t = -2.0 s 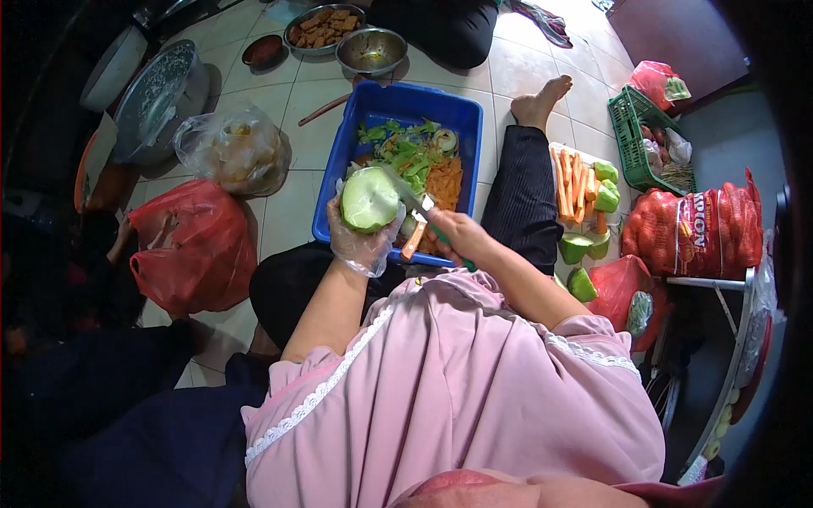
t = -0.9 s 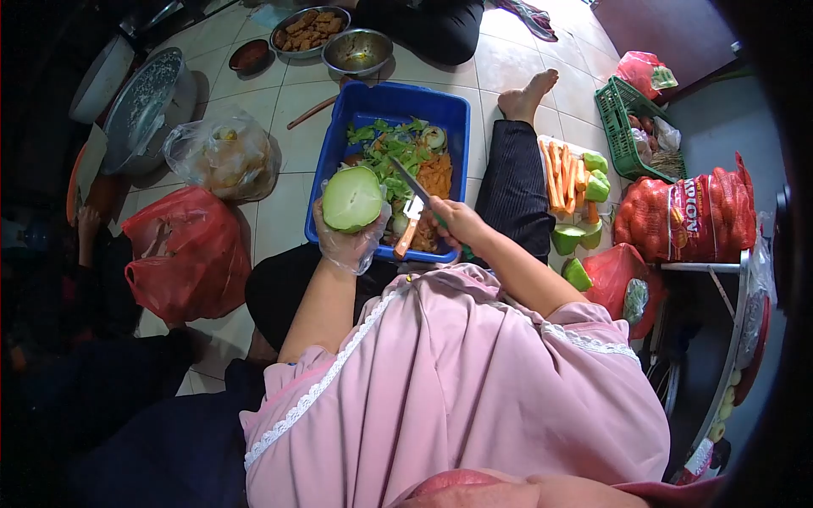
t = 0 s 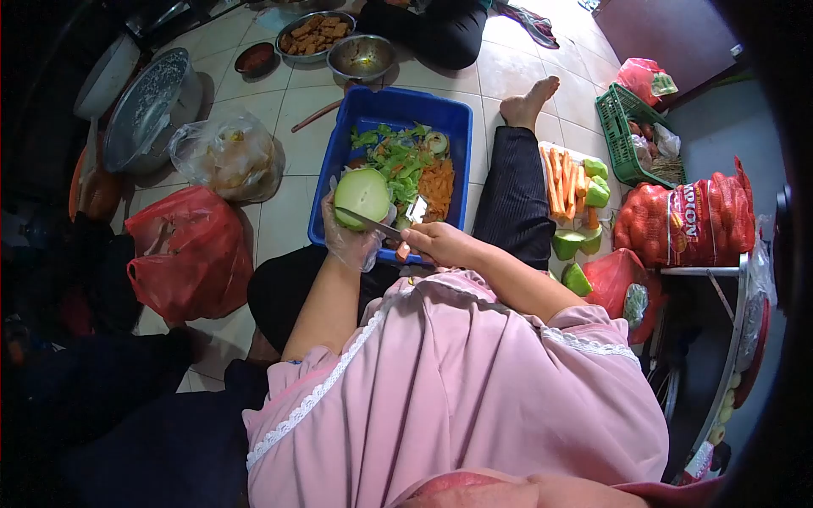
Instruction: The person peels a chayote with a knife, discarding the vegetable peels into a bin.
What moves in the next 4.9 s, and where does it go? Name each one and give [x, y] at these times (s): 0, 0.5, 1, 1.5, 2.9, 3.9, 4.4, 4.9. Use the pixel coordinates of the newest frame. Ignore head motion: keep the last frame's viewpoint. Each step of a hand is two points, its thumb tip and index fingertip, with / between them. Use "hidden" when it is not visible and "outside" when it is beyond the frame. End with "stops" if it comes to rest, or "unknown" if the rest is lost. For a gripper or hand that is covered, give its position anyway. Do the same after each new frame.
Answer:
green chayote half: [362, 199] [363, 201] [365, 205] [367, 200] [374, 203] [376, 212] stops
green-handled knife: [391, 231] [411, 197] [408, 214] [405, 216] [389, 213] [404, 199] [402, 200] [407, 194]
left hand: [334, 190]/[361, 178] [329, 193]/[353, 176] [341, 195]/[354, 174] [335, 188]/[362, 175] [349, 186]/[363, 180] [355, 187]/[370, 182] stops
right hand: [402, 232]/[412, 254] [417, 190]/[421, 219] [415, 207]/[421, 237] [413, 221]/[424, 234] [398, 223]/[418, 216] [410, 210]/[427, 202] [409, 210]/[426, 209] [411, 204]/[427, 199]

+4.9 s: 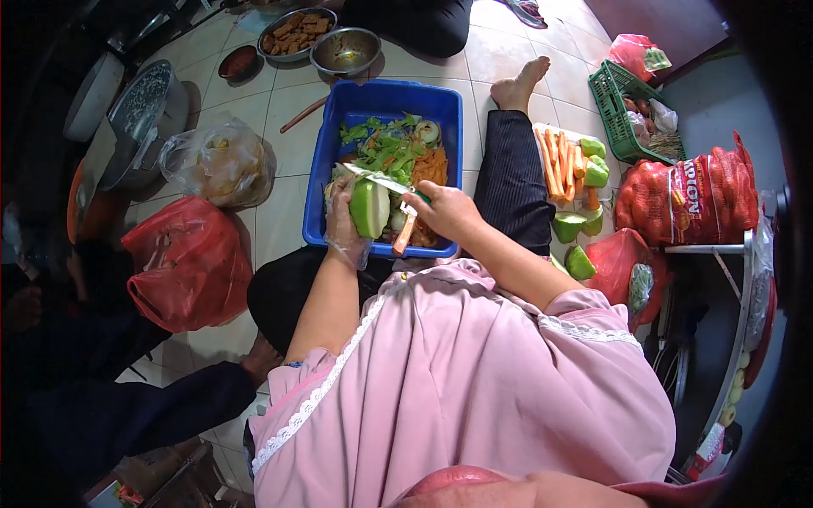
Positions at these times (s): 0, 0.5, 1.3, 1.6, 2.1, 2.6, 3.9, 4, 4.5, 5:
green chayote half: [370, 207] [369, 206] [350, 196] [353, 199] [344, 193] [336, 191] [343, 192] stops
green-handled knife: [399, 188] [408, 191] [416, 194] [418, 196] [428, 199] [426, 202] [424, 216] stops
left hand: [346, 186]/[358, 175] [348, 191]/[353, 175] [311, 190]/[344, 167] [309, 189]/[342, 169] [314, 189]/[336, 170] [305, 193]/[330, 172] [315, 191]/[338, 173] stops
right hand: [403, 198]/[420, 191] [409, 196]/[418, 209] [425, 197]/[427, 221] [428, 199]/[432, 216] [429, 214]/[441, 208] [437, 217]/[446, 207] [445, 234]/[441, 221] [443, 235]/[442, 220] stops

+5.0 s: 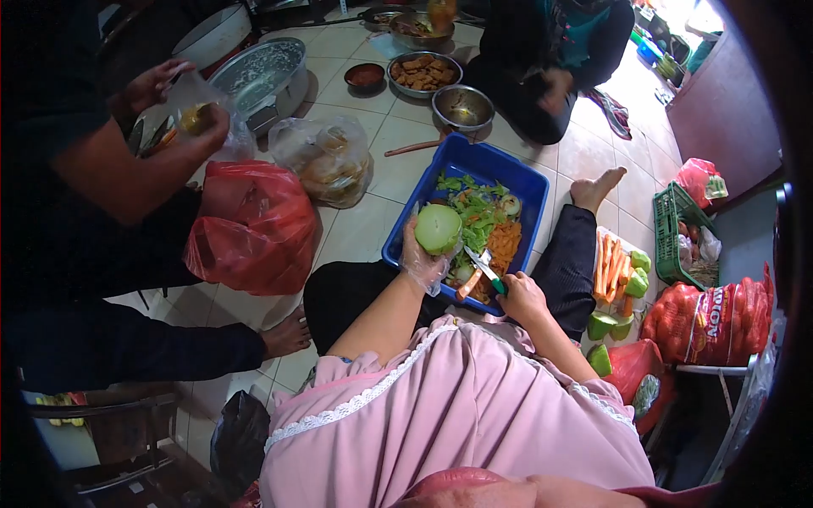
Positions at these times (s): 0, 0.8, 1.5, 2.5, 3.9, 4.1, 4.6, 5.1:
green chayote half: [438, 229] [439, 228] [442, 233] [447, 236] [461, 240] [460, 237] [461, 238] [466, 241]
green-handled knife: [490, 273] [493, 274] [495, 260] [473, 263] [505, 246] [487, 256] [490, 252] [496, 248]
left hand: [413, 216]/[438, 210] [413, 217]/[438, 211] [428, 223]/[443, 220] [430, 229]/[445, 223] [450, 227]/[464, 223] [446, 228]/[461, 226] [448, 228]/[463, 225] [455, 229]/[472, 229]
right hand: [500, 299]/[504, 282] [501, 292]/[508, 283] [495, 274]/[505, 272] [476, 278]/[488, 275] [507, 256]/[514, 260] [495, 268]/[501, 270] [497, 265]/[503, 264] [505, 258]/[510, 259]

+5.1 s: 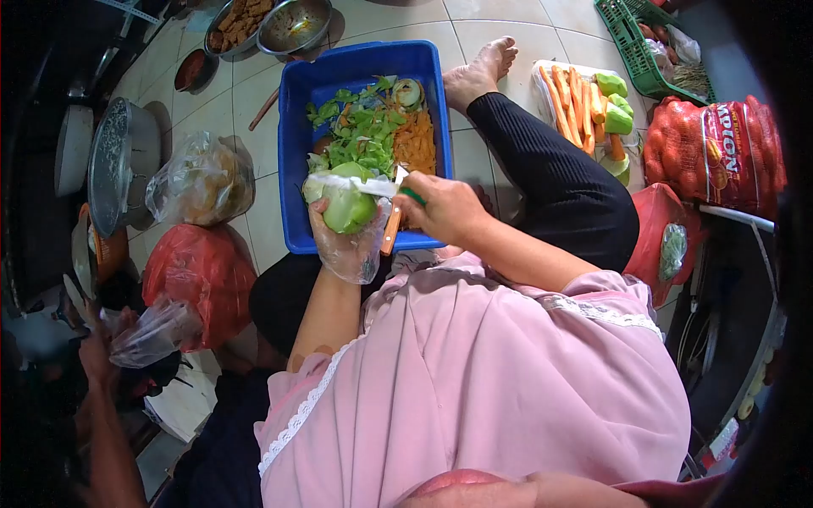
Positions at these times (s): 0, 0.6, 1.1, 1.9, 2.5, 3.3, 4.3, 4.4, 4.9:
green-handled knife: [384, 188] [385, 186] [389, 183] [406, 173] [402, 179] [416, 168] [373, 213] [371, 210] [376, 198]
right hand: [400, 197]/[414, 187] [399, 198]/[406, 187] [402, 194]/[415, 190] [413, 181]/[427, 174] [413, 185]/[429, 183] [412, 184]/[431, 181] [383, 227]/[397, 215] [383, 223]/[400, 212] [387, 210]/[407, 200]

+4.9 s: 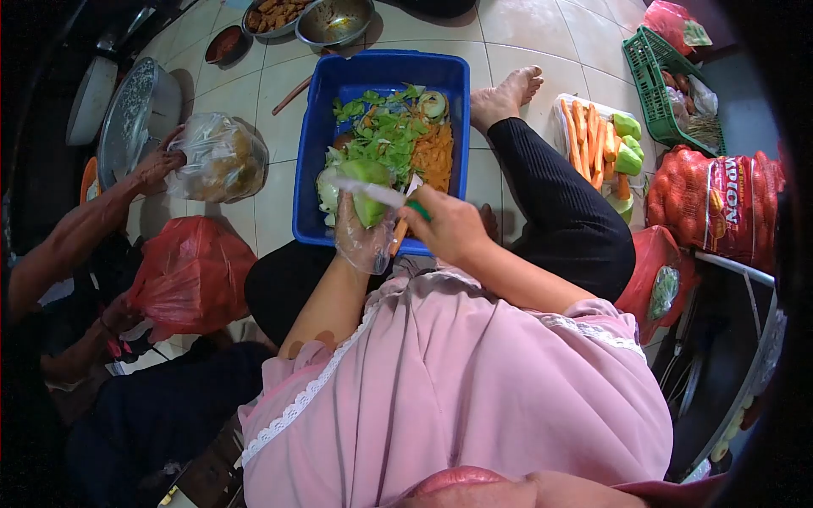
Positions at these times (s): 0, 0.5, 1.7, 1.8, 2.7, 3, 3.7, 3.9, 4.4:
green-handled knife: [394, 198] [400, 193] [415, 184] [402, 191] [407, 186] [393, 195] [405, 183] [394, 191] [410, 185]
right hand: [403, 211]/[422, 205] [408, 208]/[425, 203] [422, 197]/[434, 201] [412, 206]/[428, 207] [413, 196]/[425, 200] [402, 211]/[417, 208] [411, 200]/[422, 203] [404, 208]/[416, 210] [412, 195]/[417, 203]

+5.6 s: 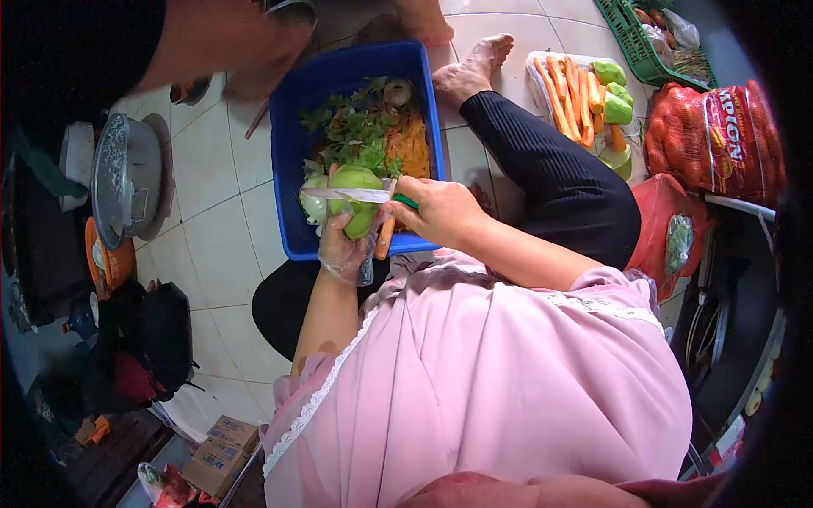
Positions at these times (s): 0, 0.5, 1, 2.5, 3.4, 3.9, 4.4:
green chayote half: [354, 201] [342, 215] [375, 224] [357, 247] [354, 245] [377, 230] [355, 224]
green-handled knife: [377, 196] [395, 168] [401, 190] [379, 230] [403, 185] [409, 193] [387, 196]
left hand: [347, 214]/[338, 168] [325, 236]/[326, 179] [338, 228]/[367, 192] [338, 265]/[362, 217] [346, 271]/[333, 208] [377, 253]/[338, 191] [337, 244]/[355, 195]
right hand: [388, 208]/[407, 197] [407, 179]/[420, 178] [398, 202]/[407, 209] [397, 239]/[413, 224] [402, 188]/[413, 189] [398, 210]/[401, 223] [395, 216]/[398, 221]

